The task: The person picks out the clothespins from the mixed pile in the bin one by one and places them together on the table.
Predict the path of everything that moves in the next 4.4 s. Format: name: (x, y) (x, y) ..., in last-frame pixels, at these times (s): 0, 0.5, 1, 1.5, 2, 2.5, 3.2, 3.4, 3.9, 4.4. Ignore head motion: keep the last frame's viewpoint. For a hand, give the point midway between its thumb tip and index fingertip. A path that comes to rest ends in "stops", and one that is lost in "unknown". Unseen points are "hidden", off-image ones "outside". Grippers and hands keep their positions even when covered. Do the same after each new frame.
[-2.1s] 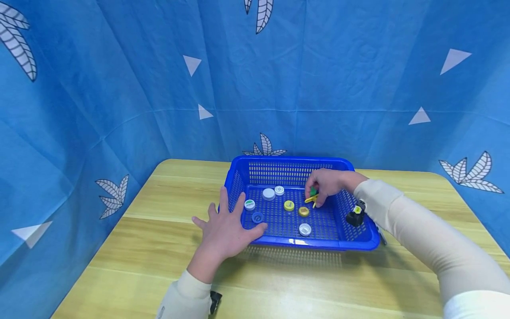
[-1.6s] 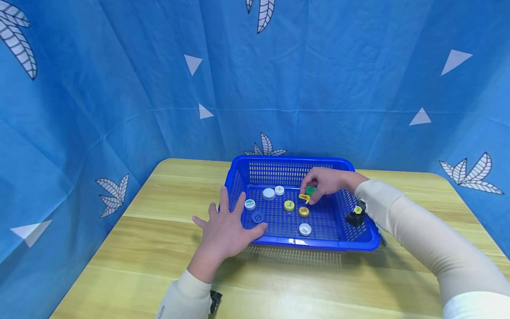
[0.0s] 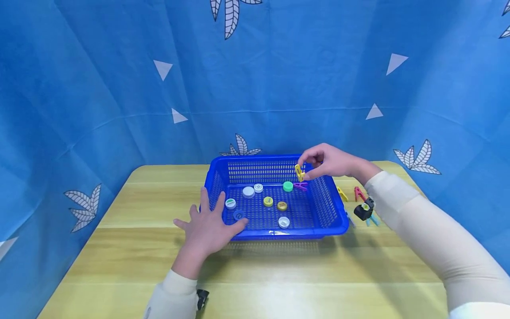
yellow clothespin: (300, 173) (322, 180) (347, 192) (360, 209) (358, 232) (358, 238) (358, 236) (357, 236) (356, 239) (358, 243)
right hand: (302, 173) (325, 179) (349, 192) (364, 211) (359, 233) (356, 242) (360, 234) (360, 238) (358, 243) (360, 243)

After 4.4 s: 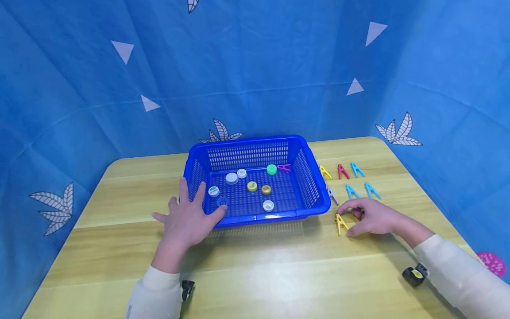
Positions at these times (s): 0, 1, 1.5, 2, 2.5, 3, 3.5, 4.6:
right hand: (342, 224) (330, 170) (311, 148) (296, 151) (288, 148) (300, 143) (293, 141) (282, 150)

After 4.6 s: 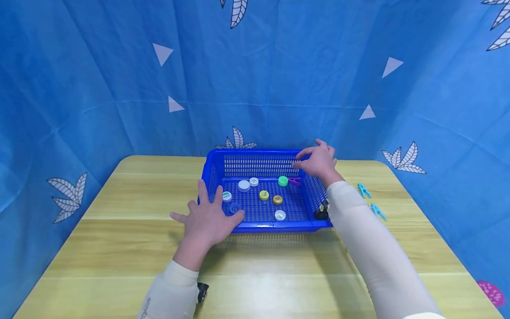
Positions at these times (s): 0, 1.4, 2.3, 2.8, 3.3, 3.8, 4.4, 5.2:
right hand: (296, 162) (286, 169) (291, 163) (292, 172) (288, 173) stops

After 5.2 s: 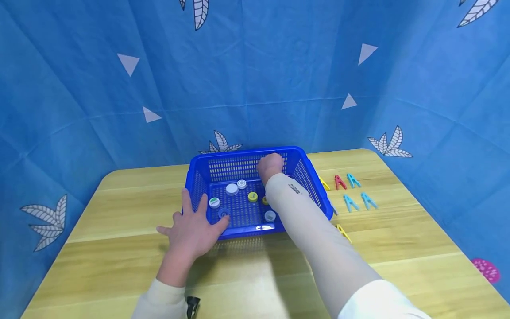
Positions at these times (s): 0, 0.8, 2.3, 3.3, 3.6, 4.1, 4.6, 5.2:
purple clothespin: hidden hidden hidden (286, 155) (297, 155) (317, 163) (339, 186) (357, 212)
right hand: (272, 175) (273, 176) (273, 174) (288, 153) (301, 154) (321, 163) (342, 186) (359, 211)

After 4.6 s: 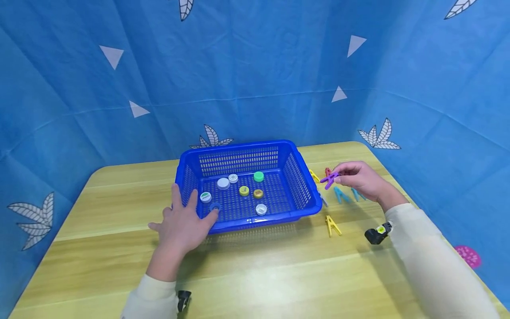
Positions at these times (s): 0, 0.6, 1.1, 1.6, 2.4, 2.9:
purple clothespin: (330, 179) (347, 204) (350, 217) (348, 215) (346, 216) (351, 219)
right hand: (333, 179) (350, 203) (353, 215) (352, 212) (349, 218) (352, 220)

